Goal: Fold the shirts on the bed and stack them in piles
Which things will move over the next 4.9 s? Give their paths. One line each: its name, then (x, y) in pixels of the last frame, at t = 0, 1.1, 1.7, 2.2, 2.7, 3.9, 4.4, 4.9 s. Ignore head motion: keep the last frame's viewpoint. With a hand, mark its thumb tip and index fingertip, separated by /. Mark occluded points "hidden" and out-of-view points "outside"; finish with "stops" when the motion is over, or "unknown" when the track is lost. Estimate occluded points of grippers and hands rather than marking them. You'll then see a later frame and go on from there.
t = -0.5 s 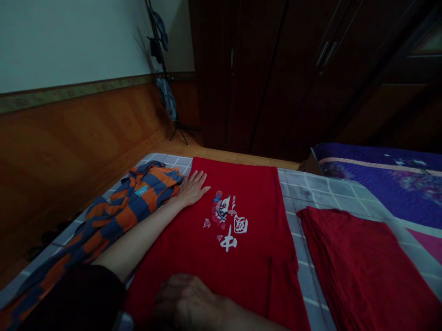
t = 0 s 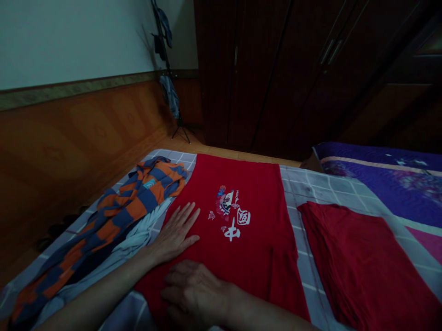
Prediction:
red T-shirt with white print: (231, 232) (231, 232) (231, 232) (231, 232) (225, 232) hidden (224, 244) (228, 216)
left hand: (195, 237)/(199, 212) (186, 264)/(189, 232) (142, 309)/(169, 286) (144, 288)/(171, 281) (150, 278)/(171, 276) unknown
right hand: (167, 316)/(170, 304) (260, 287)/(269, 252) unknown

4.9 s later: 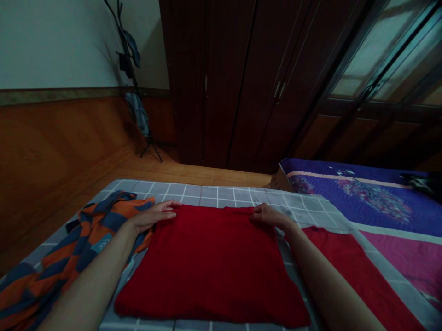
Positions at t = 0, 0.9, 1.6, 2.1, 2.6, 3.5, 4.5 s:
red T-shirt with white print: (213, 259) (212, 258) (215, 253) (214, 251) (210, 251) (207, 278) (207, 269)
left hand: (177, 214)/(183, 207) (173, 209)/(167, 210) (174, 208)/(171, 198) (173, 207)/(169, 195) (159, 244)/(152, 221) unknown
right hand: (253, 220)/(256, 223) (256, 212)/(259, 213) (261, 212)/(263, 213) (256, 209)/(261, 212) (268, 243)/(272, 244) (295, 301)/(294, 287) (272, 229)/(277, 227)

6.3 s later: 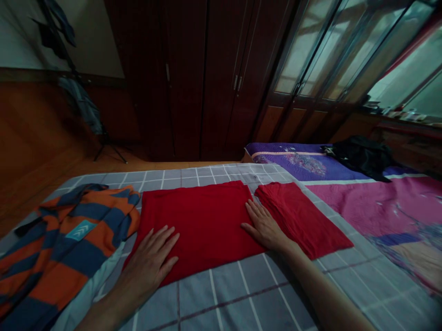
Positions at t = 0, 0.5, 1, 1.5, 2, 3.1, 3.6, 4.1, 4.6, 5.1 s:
red T-shirt with white print: (197, 228) (197, 228) (197, 228) (197, 228) (197, 228) (197, 228) (197, 228) (199, 224) (174, 235) (161, 233)
left hand: (174, 255)/(179, 235) (170, 249)/(153, 223) (174, 255)/(169, 227) (172, 252)/(170, 229) (172, 253)/(172, 227) (171, 254)/(171, 229) (172, 254)/(171, 228) (169, 247)/(165, 223) (125, 217)/(132, 215) (138, 221)/(140, 215)
right hand: (242, 224)/(246, 204) (200, 238)/(205, 212) (158, 218)/(158, 203) (146, 215)/(149, 196) (229, 205)/(232, 191) (199, 229)/(202, 204) (257, 238)/(257, 219) (260, 224)/(265, 224) (234, 208)/(234, 202) (139, 264)/(129, 251)

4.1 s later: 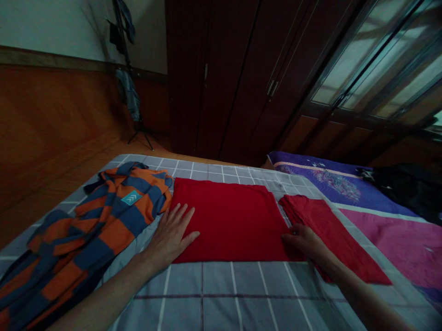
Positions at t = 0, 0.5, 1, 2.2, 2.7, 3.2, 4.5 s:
red T-shirt with white print: (227, 218) (211, 221) (195, 217) (197, 216) stops
left hand: (197, 231)/(194, 210) (169, 196)/(171, 195) (177, 202)/(175, 197) (165, 214)/(176, 197) (204, 238)/(202, 216) (206, 251)/(202, 215) (206, 252)/(202, 217)
right hand: (283, 233)/(287, 235) (263, 211)/(262, 206) (174, 238)/(165, 226) (166, 260)/(157, 257) (177, 199)/(175, 190) (183, 195)/(187, 179) (234, 256)/(225, 228)

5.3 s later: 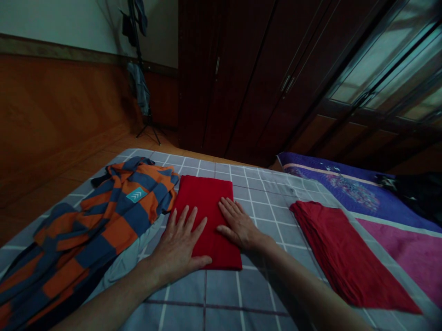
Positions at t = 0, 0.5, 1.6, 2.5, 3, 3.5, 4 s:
right hand: (217, 228)/(218, 203) (201, 199)/(207, 184) (226, 285)/(218, 251) (229, 288)/(220, 250) (221, 282)/(216, 240) (231, 201)/(233, 187) (235, 245)/(239, 244)

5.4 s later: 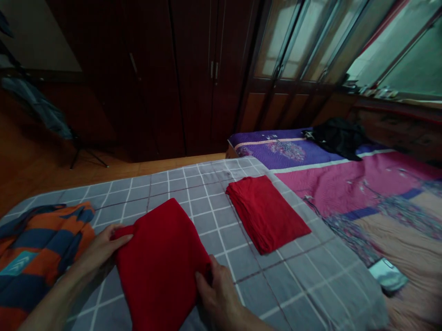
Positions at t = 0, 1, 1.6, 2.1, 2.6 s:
red T-shirt with white print: (162, 262) (273, 207) stops
left hand: (133, 234)/(129, 231) (249, 173)/(249, 173) (240, 176)/(238, 173) (256, 195)/(255, 185) (253, 198)/(246, 183)
right hand: (198, 274)/(194, 270) (302, 222)/(301, 220) (294, 229)/(297, 227) (268, 197)/(275, 187) (259, 194)/(258, 186)

